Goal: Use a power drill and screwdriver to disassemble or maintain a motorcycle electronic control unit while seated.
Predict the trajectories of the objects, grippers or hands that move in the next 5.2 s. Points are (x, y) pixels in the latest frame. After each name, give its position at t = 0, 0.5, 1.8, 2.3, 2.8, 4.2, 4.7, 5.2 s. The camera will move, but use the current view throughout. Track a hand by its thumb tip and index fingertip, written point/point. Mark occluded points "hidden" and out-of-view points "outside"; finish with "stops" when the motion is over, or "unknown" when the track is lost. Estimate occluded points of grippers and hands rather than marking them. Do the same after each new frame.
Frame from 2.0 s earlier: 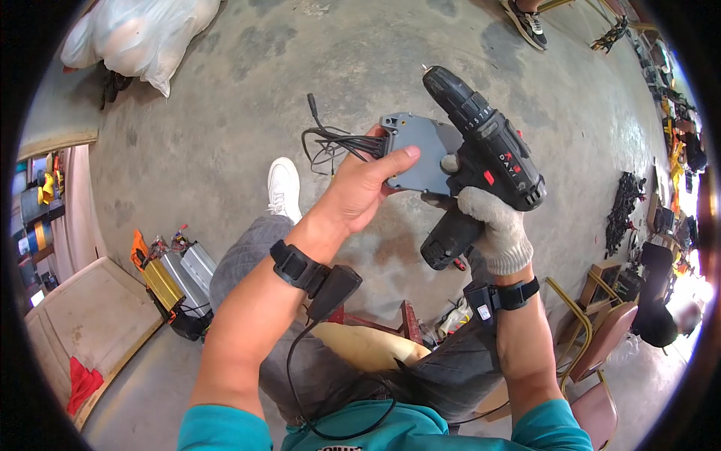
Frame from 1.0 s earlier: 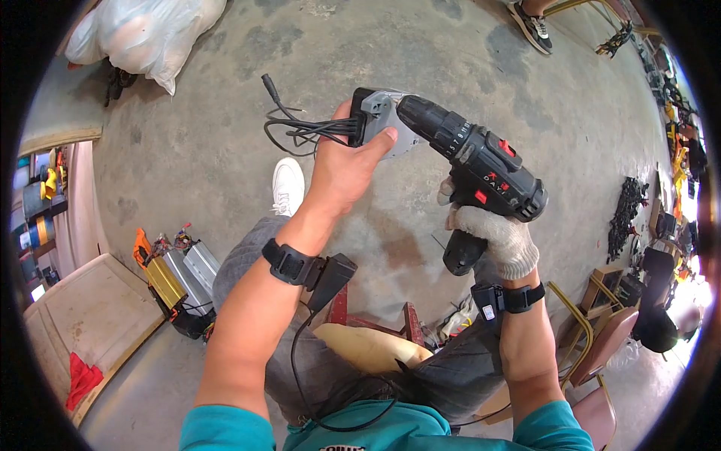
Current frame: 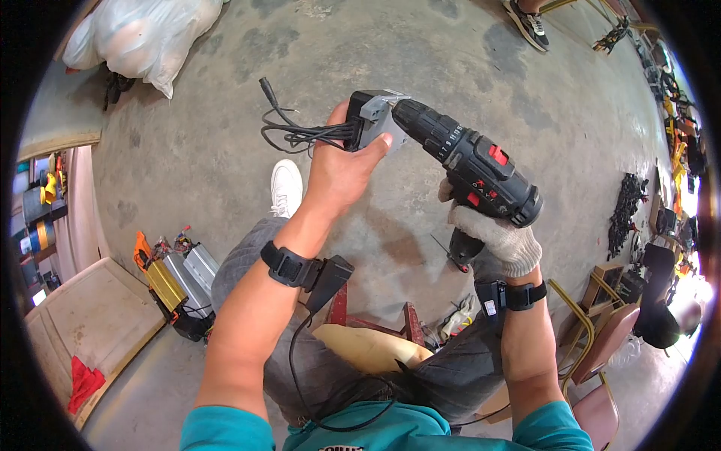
black cordless drill: (475, 168) (480, 165) (476, 168) (476, 168) (477, 169) (476, 169) (501, 156) (488, 155)
grey and black control unit with cables: (377, 123) (377, 119) (375, 120) (376, 120) (376, 119) (375, 121) (402, 149) (409, 172)
left hand: (388, 137)/(371, 104) (387, 137)/(367, 102) (386, 138)/(367, 104) (386, 139)/(367, 101) (386, 139)/(367, 103) (387, 139)/(369, 103) (399, 153)/(388, 131) (416, 169)/(400, 144)
right hand: (454, 215)/(450, 179) (456, 218)/(452, 171) (449, 217)/(447, 180) (450, 216)/(448, 178) (451, 217)/(449, 177) (451, 217)/(448, 180) (469, 198)/(470, 160) (465, 199)/(464, 152)

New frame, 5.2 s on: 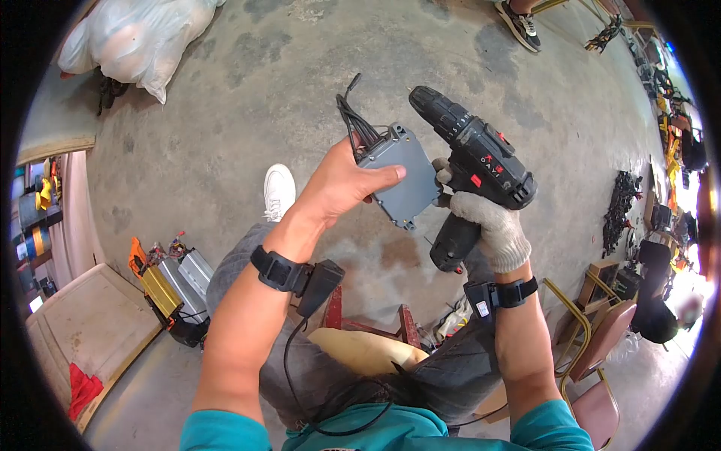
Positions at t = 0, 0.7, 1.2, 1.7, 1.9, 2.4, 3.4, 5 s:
black cordless drill: (479, 157) (476, 153) (464, 163) (483, 161) (471, 166) (470, 166) (473, 165) (469, 170)
grey and black control unit with cables: (400, 175) (392, 161) (394, 169) (365, 140) (359, 131) (358, 131) (357, 122) (357, 123)
left hand: (407, 172)/(391, 148) (390, 146)/(380, 127) (405, 162)/(398, 134) (379, 143)/(369, 115) (374, 137)/(360, 104) stops
right hand: (456, 201)/(454, 154) (450, 197)/(450, 155) (441, 208)/(440, 170) (453, 204)/(453, 158) (449, 211)/(446, 167) (446, 210)/(445, 168) (447, 213)/(442, 173) (444, 214)/(440, 183)

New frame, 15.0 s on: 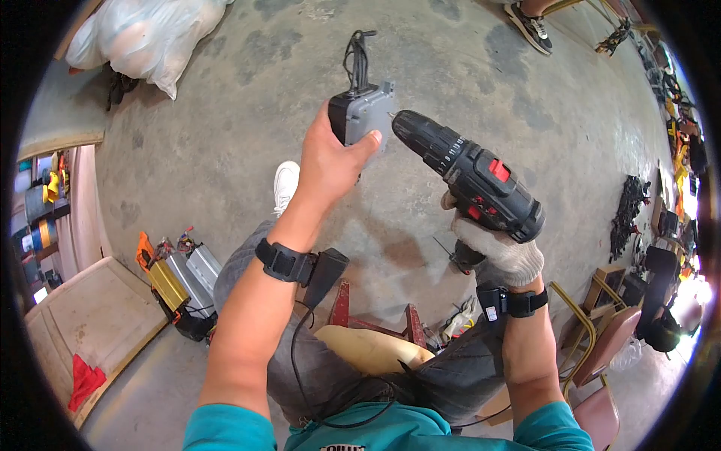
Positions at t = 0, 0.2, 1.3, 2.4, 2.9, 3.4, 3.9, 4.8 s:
black cordless drill: (477, 184) (476, 183) (494, 165) (498, 162) (486, 167) (495, 167) (479, 172) (476, 172)
grey and black control unit with cables: (362, 123) (364, 128) (377, 136) (417, 162) (406, 168) (381, 136) (373, 126) (372, 122)
left hand: (377, 135)/(363, 105) (377, 136)/(367, 111) (365, 126)/(376, 115) (376, 120)/(411, 130) (410, 164)/(417, 144) (388, 141)/(384, 119) (382, 134)/(378, 113) (385, 135)/(376, 112)
right hand: (456, 227)/(454, 191) (455, 225)/(451, 191) (462, 205)/(464, 167) (466, 200)/(469, 161) (456, 207)/(460, 170) (465, 206)/(464, 168) (454, 217)/(451, 178) (453, 218)/(452, 178)

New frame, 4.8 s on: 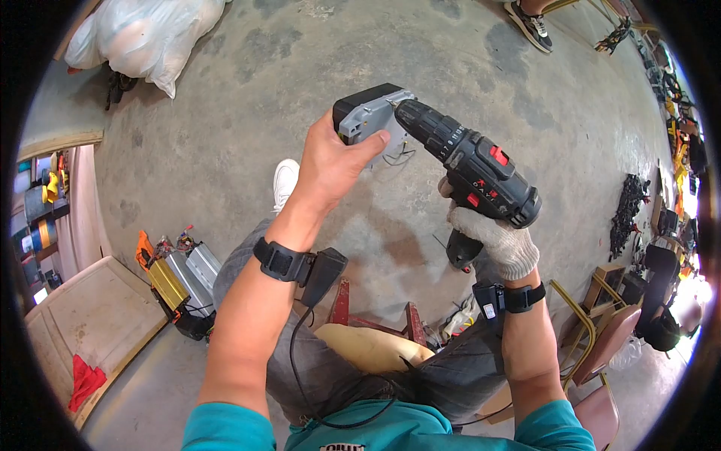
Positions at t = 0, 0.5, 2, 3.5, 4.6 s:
right hand: (453, 216)/(452, 176) (453, 215)/(453, 184) (454, 217)/(453, 183) (455, 225)/(452, 188) (451, 228)/(448, 191)

